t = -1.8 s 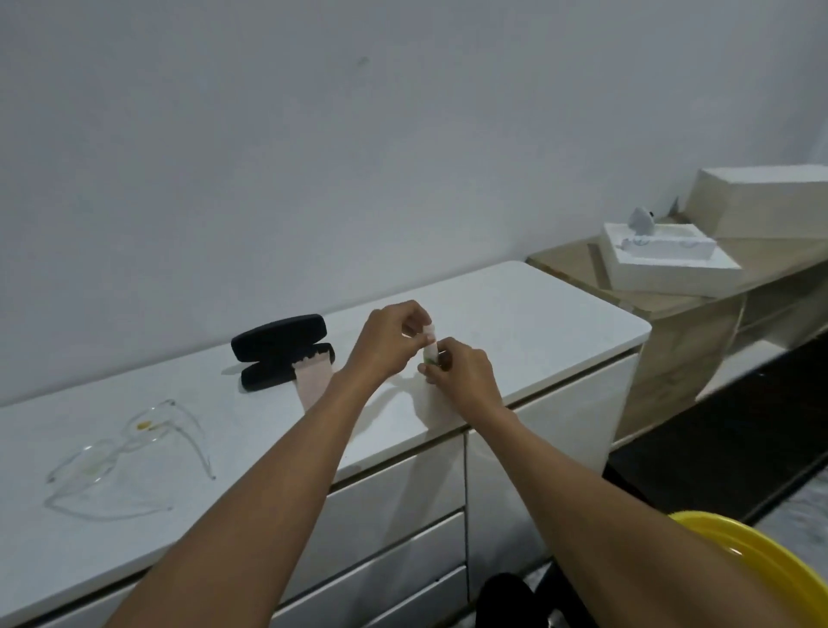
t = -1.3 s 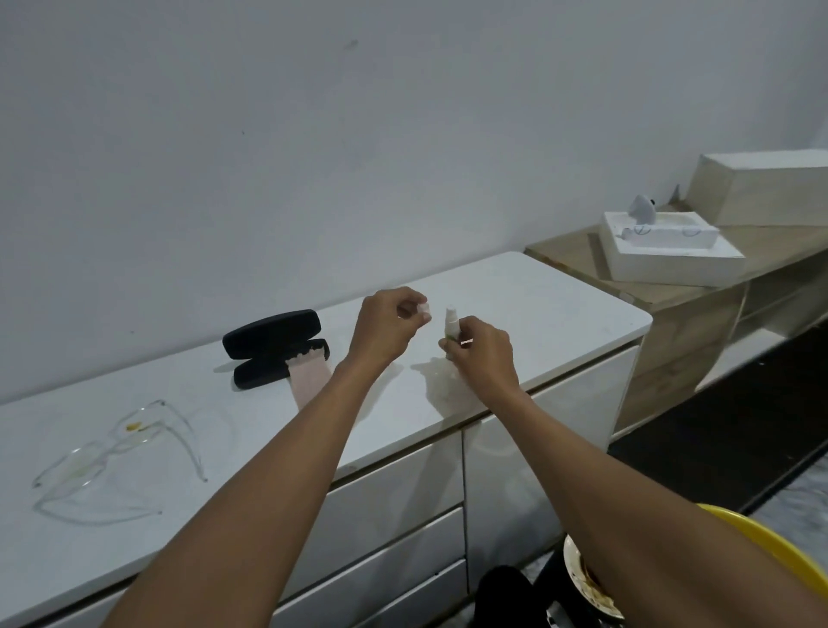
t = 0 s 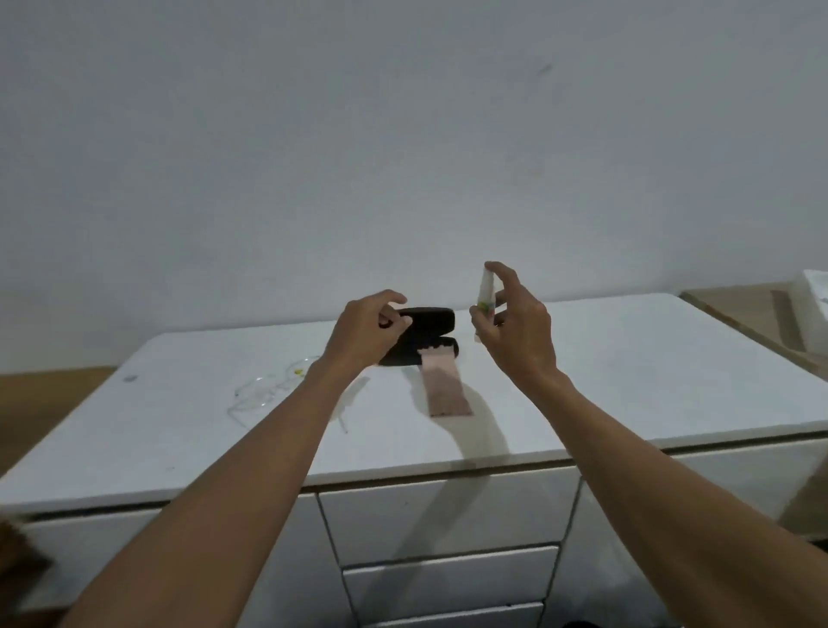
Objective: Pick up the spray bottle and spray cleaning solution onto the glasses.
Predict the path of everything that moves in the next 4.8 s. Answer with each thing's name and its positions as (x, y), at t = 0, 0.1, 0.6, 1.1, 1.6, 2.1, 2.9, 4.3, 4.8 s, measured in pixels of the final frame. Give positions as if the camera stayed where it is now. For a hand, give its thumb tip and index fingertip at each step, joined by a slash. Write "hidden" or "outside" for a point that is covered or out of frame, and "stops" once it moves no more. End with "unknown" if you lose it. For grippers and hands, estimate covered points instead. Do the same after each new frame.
small spray bottle: (485, 298) (442, 299) (336, 323) (357, 328) (367, 336) (329, 320) (303, 306) (268, 319) (321, 303)
clear-framed glasses: (282, 382) (282, 382) (280, 381) (285, 376) (264, 315) (270, 296) (267, 296) (259, 299) (257, 287)
left hand: (405, 322)/(405, 307) (345, 323)/(355, 312) (221, 418)/(235, 393) (235, 394)/(243, 382) (213, 341)/(215, 331) (215, 318)/(214, 308) (207, 316)/(204, 306) (208, 313)/(203, 302) (197, 307)/(192, 298)
right hand: (477, 310)/(487, 266) (437, 312)/(443, 266) (330, 336)/(333, 289) (353, 340)/(357, 295) (367, 346)/(357, 306) (334, 333)/(311, 289) (295, 294)/(283, 271) (260, 304)/(249, 288) (321, 284)/(316, 275)

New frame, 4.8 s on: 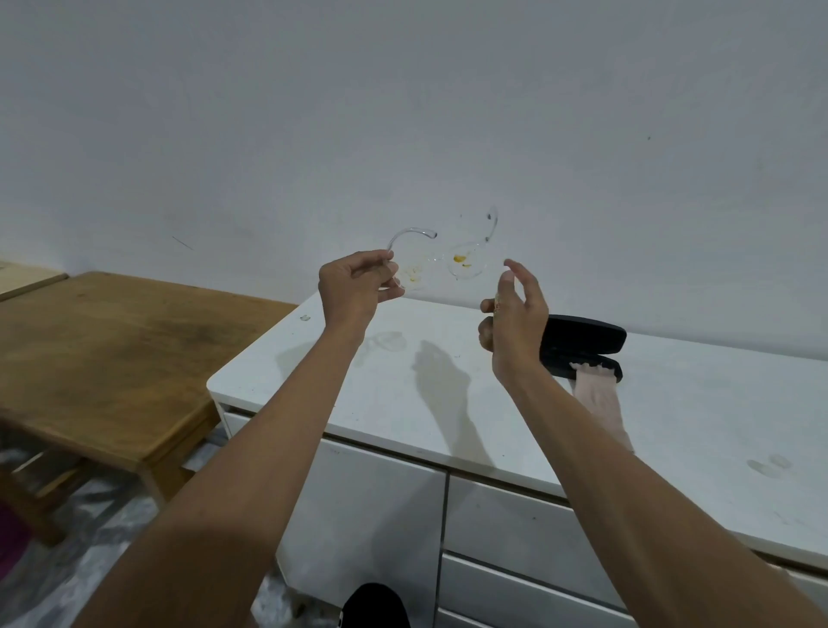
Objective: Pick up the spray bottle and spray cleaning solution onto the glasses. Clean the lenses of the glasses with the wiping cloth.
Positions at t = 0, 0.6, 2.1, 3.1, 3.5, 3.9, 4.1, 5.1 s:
small spray bottle: (506, 293) (507, 299) (520, 313) outside outside stops
clear-framed glasses: (437, 263) (449, 263) (472, 268) (649, 357) (608, 341) (560, 330) (551, 331) (545, 328)
pink wiping cloth: (600, 401) (600, 401) (600, 401) (600, 401) (600, 401) (600, 401) (597, 400) (603, 374)
left hand: (394, 271)/(390, 262) (403, 268)/(399, 259) (428, 275)/(424, 266) (593, 351)/(591, 343) (557, 337)/(554, 331) (513, 331)/(512, 325) (507, 332)/(504, 326) (500, 332)/(498, 323)
right hand: (510, 273)/(505, 263) (503, 278)/(502, 267) (518, 298)/(520, 297) outside (710, 384)/(716, 362) (591, 428)/(586, 416) (585, 425)/(580, 411) (613, 358)/(614, 389)

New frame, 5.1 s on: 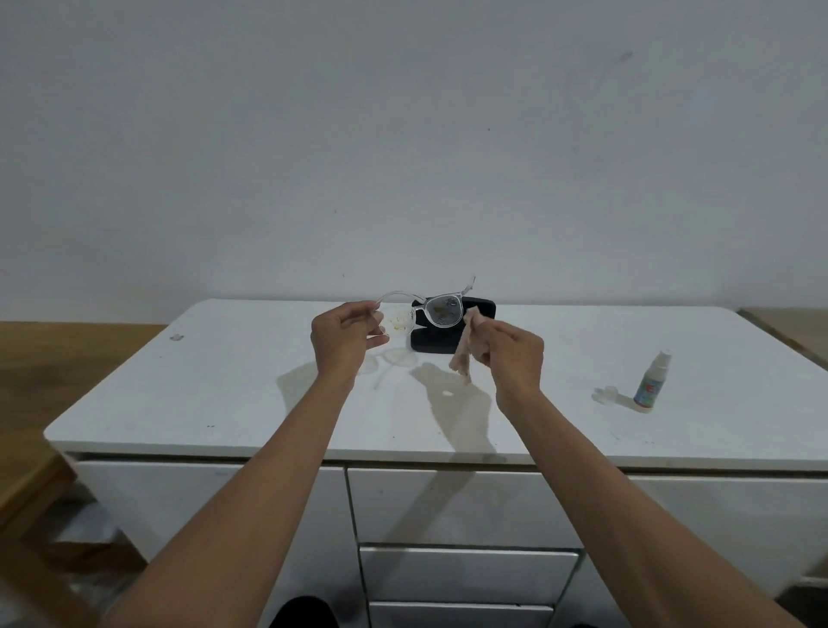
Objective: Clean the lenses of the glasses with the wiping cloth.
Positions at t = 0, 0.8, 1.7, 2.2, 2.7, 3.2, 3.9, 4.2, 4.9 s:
clear-framed glasses: (419, 309) (432, 284) (409, 290) (426, 269) (401, 288) (417, 270) (387, 293) (373, 270) (366, 270)
pink wiping cloth: (466, 343) (453, 291) (434, 317) (437, 275) (428, 322) (437, 273) (417, 323) (414, 295) (354, 304)
left hand: (378, 319)/(376, 312) (385, 296)/(383, 284) (362, 300)/(360, 289) (379, 280)/(381, 270) (351, 290)/(354, 277) (370, 281)/(373, 271) (336, 302)/(338, 291) (321, 290)/(321, 279) (319, 291)/(320, 283)
right hand: (473, 328)/(475, 355) (466, 277)/(462, 265) (441, 294)/(436, 289) (448, 260)/(451, 259) (428, 301)/(426, 305) (443, 258)/(447, 255) (417, 301)/(416, 303) (430, 274)/(420, 270) (370, 293)/(355, 296)

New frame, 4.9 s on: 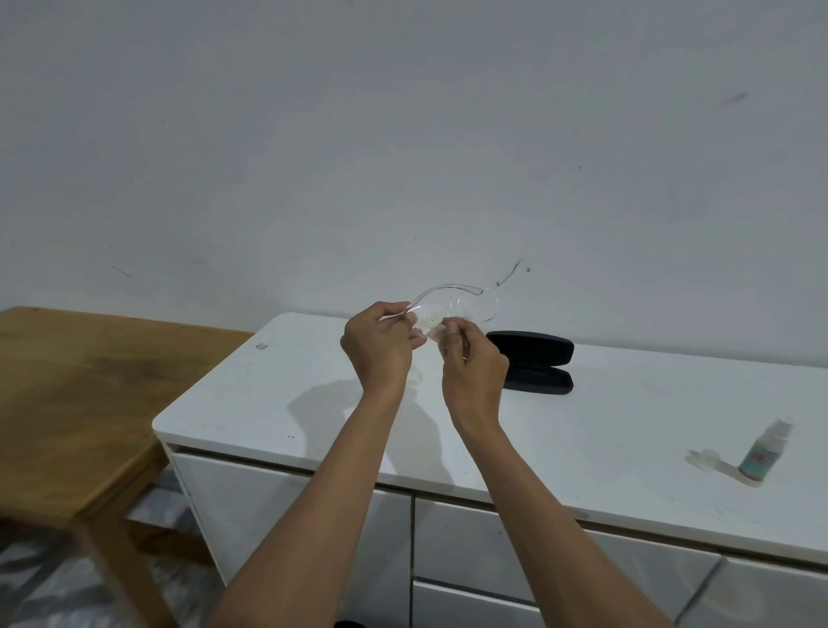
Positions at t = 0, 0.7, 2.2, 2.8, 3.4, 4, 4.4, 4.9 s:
clear-framed glasses: (455, 303) (469, 305) (476, 293) (478, 289) (469, 309) (435, 299) (395, 332) (379, 368)
pink wiping cloth: (440, 334) (442, 333) (433, 328) (441, 308) (426, 346) (452, 333) (479, 355) (486, 362)
left hand: (408, 320)/(410, 312) (427, 323)/(430, 317) (426, 314)/(424, 308) (429, 314)/(434, 306) (415, 327)/(415, 320) (387, 316)/(395, 310) (346, 351)/(355, 350) (337, 384)/(344, 380)
right hand: (457, 326)/(441, 327) (451, 318)/(454, 306) (442, 316)/(440, 307) (452, 301)/(452, 295) (436, 332)/(434, 327) (451, 325)/(449, 321) (485, 343)/(481, 356) (488, 351)/(487, 360)

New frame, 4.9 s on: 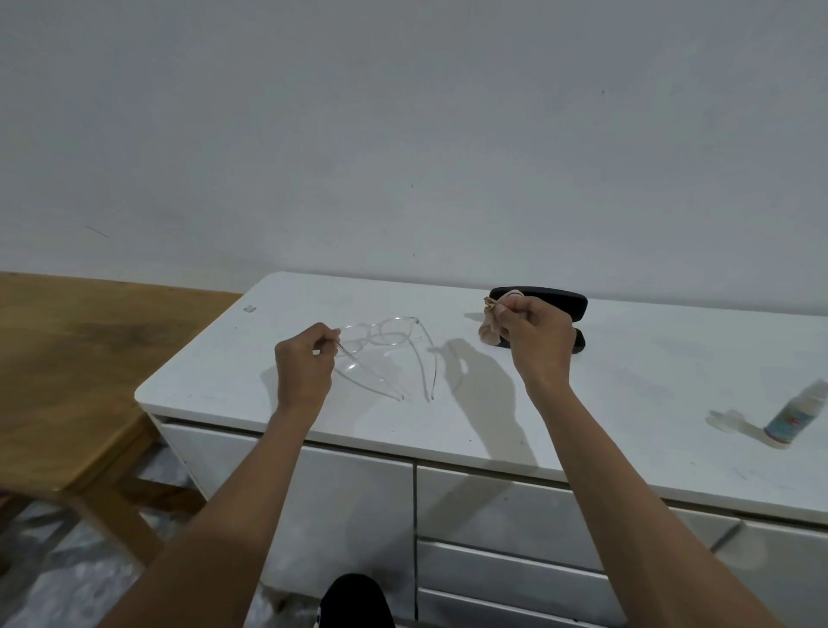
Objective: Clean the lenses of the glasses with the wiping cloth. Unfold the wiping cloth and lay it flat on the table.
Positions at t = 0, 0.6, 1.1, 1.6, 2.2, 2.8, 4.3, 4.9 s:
pink wiping cloth: (492, 322) (527, 301) (600, 283) (586, 303) (592, 298) (565, 313) (542, 410) (540, 410)
left hand: (329, 348)/(337, 344) (351, 317)/(357, 279) (587, 272)/(586, 266) (615, 237)/(596, 252) (561, 257)/(544, 248) (531, 264)/(530, 260) (536, 400)/(507, 354) (531, 407)/(501, 369)
right hand: (494, 310)/(493, 320) (525, 289)/(521, 288) (606, 256)/(603, 254) (605, 253)/(606, 248) (639, 270)/(617, 255) (621, 277)/(611, 272) (583, 367)/(578, 373) (588, 360)/(573, 355)

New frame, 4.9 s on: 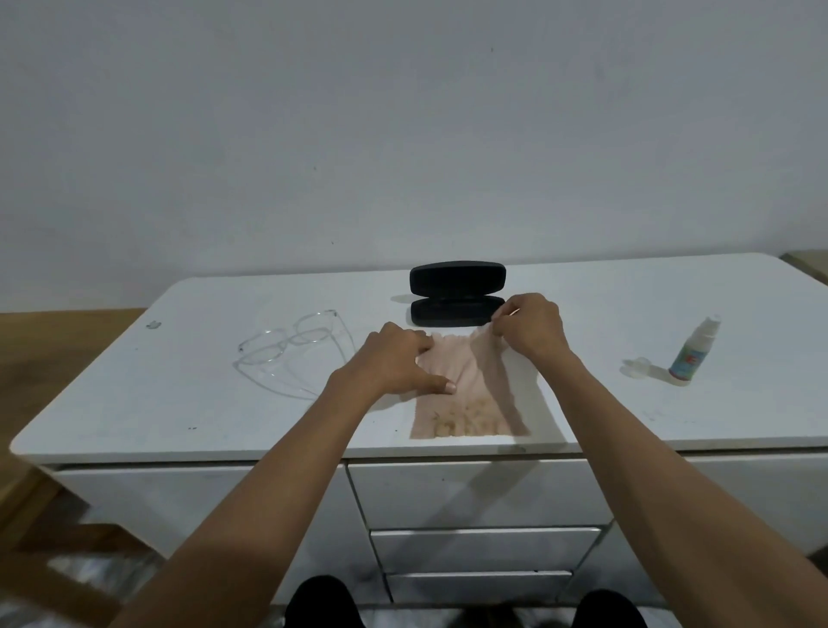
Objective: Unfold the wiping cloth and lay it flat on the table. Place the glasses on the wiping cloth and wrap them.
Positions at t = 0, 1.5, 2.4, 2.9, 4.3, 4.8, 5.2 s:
clear-framed glasses: (290, 337) (290, 337) (426, 338) (457, 369) stops
left hand: (456, 385)/(428, 350) (248, 388)/(263, 366) (381, 319)/(383, 312) (416, 345)/(415, 336) (411, 337)/(417, 327) (419, 347)/(420, 344) (407, 345)/(420, 339)
right hand: (509, 329)/(495, 325) (367, 353)/(342, 338) (485, 295)/(479, 285) (520, 327)/(514, 321) (511, 328)/(506, 327) (496, 340)/(495, 342) (508, 338)/(486, 332)

